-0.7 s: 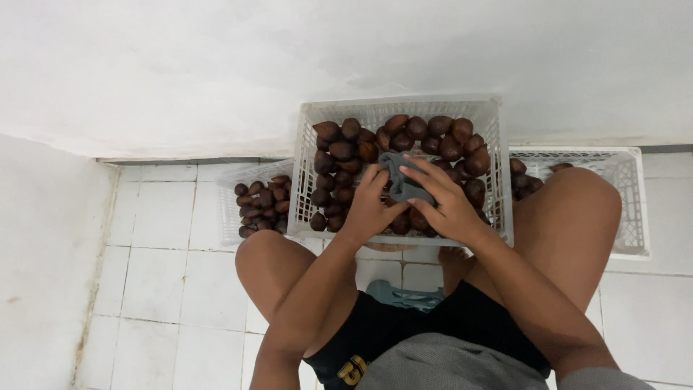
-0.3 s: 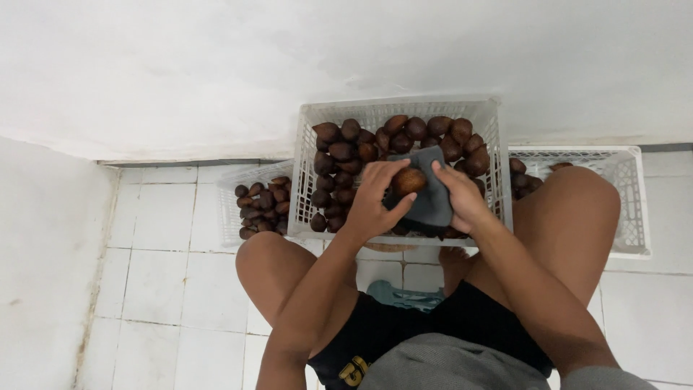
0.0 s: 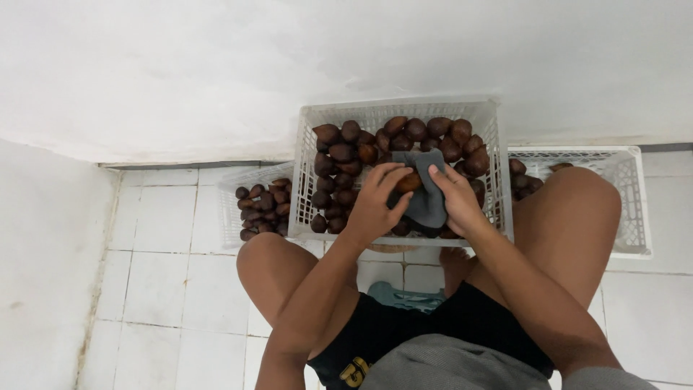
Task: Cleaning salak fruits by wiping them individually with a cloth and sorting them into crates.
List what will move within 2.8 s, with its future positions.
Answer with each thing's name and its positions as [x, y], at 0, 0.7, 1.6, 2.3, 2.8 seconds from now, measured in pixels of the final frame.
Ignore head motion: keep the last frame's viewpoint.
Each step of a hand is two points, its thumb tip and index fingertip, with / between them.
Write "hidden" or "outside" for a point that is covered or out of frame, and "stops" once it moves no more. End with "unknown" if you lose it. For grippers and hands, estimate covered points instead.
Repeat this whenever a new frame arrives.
gray cloth: [427, 191] [408, 178] [410, 180] [426, 197] [365, 182]
brown salak fruit: [407, 182] [382, 187] [388, 190] [405, 191] hidden
left hand: [410, 190]/[412, 168] [400, 190]/[398, 182] [410, 193]/[407, 177] [408, 203]/[405, 172] [372, 184]/[373, 162]
right hand: [434, 165]/[426, 160] [413, 193]/[407, 165] [412, 190]/[407, 162] [422, 172]/[419, 164] [378, 199]/[366, 174]

